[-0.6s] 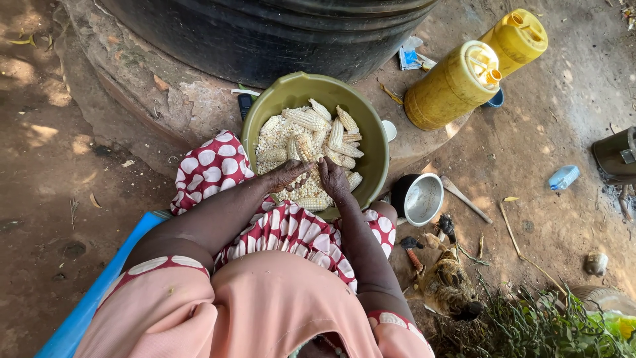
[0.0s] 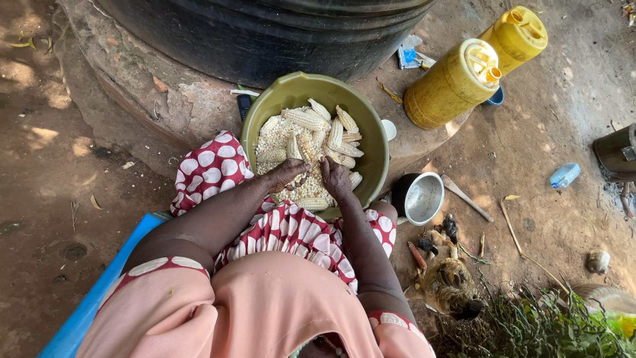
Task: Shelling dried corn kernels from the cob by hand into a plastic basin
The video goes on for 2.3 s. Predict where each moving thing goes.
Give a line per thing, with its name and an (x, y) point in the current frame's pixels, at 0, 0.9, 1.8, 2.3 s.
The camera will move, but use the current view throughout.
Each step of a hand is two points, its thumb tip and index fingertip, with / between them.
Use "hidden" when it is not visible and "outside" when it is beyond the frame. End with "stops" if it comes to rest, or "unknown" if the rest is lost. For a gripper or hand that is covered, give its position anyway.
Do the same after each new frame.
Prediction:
partly shelled corn cob: (310, 156) (311, 156) (313, 158) (323, 161)
left hand: (312, 164)/(309, 173) (309, 160)/(307, 169) (304, 155)/(302, 161) (314, 163)/(310, 170)
right hand: (321, 156)/(322, 167) (326, 158)/(324, 169) (321, 159)/(323, 162) (333, 151)/(323, 160)

